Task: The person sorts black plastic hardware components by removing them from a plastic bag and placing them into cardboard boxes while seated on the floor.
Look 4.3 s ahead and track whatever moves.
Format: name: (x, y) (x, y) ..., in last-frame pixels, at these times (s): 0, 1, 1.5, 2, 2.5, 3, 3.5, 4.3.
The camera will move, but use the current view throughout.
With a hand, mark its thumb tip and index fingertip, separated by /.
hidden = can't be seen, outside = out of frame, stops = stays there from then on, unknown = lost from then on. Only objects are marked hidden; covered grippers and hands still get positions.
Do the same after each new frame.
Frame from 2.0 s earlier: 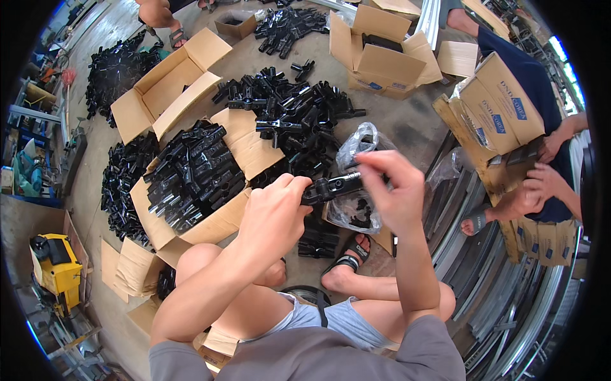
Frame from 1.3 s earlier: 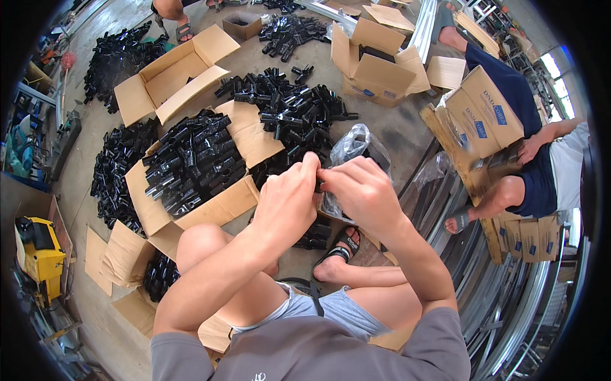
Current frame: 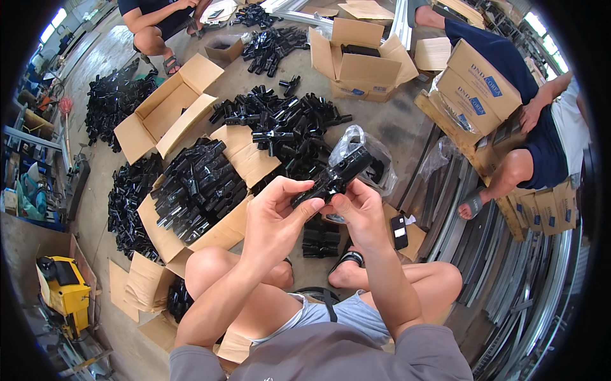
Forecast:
black metal pipe joint connector: (333, 179) (312, 157) (324, 162) (310, 151) (307, 151) (309, 152) (312, 155) (322, 157)
small dark screw: hidden hidden hidden (334, 175) (318, 175) (318, 177) (320, 178) hidden
left hand: (320, 203)/(313, 188) (295, 182)/(301, 175) (307, 187)/(310, 178) (304, 184)/(300, 171) (301, 188)/(293, 171) (302, 190)/(295, 171) (304, 192)/(297, 174) (309, 194)/(303, 175)
right hand: (333, 195)/(328, 183) (359, 206)/(359, 204) (355, 213)/(353, 213) (338, 179)/(340, 170) (317, 182)/(323, 170) (321, 181)/(326, 175) (318, 182)/(326, 177) (323, 185)/(330, 180)

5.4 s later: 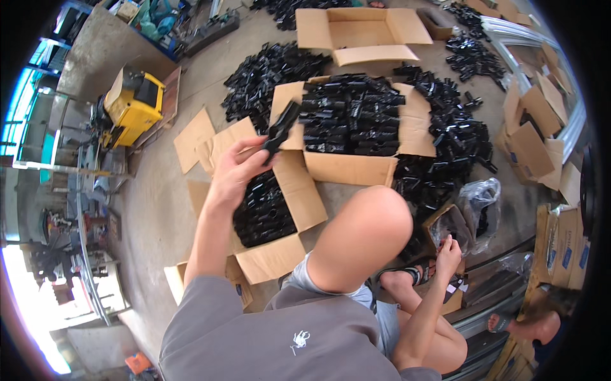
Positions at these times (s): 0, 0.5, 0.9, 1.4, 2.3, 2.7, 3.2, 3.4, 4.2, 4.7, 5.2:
black metal pipe joint connector: (280, 130) (254, 194) hidden hidden hidden hidden hidden hidden hidden hidden hidden
black metal pipe joint connector: hidden hidden hidden hidden hidden hidden hidden hidden (458, 203) (480, 219) (468, 220)
left hand: (262, 157)/(263, 145) (249, 201)/(249, 193) (249, 185)/(248, 178) (294, 151)/(296, 145) (406, 212)/(417, 188) (428, 234)/(445, 203) (469, 194)/(486, 166) (475, 187)/(483, 163) (464, 201)/(464, 196) (461, 237)/(483, 203) (453, 233)/(458, 213)
right hand: (451, 234)/(442, 243) (437, 236)/(432, 243) (429, 244)/(426, 250) (411, 236)/(414, 235) (409, 240)/(411, 236) (420, 233)/(422, 232) (402, 212)/(410, 213) (391, 202)/(403, 206) (449, 205)/(452, 196) (476, 219)/(486, 209) (482, 222)/(473, 218)

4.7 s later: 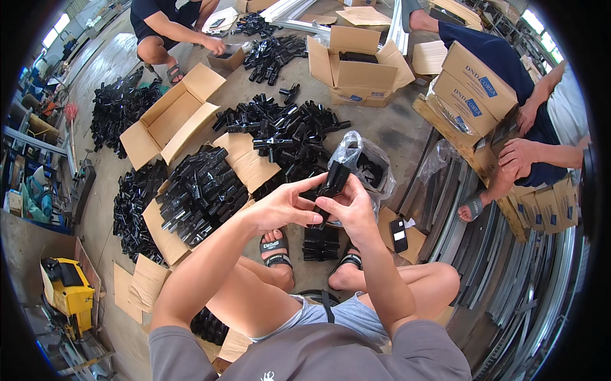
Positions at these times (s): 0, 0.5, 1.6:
left hand: (319, 222)/(325, 176) (319, 221)/(318, 199) (320, 229)/(318, 206)
right hand: (319, 199)/(329, 178) (340, 189)/(332, 192) (334, 197)/(334, 191)

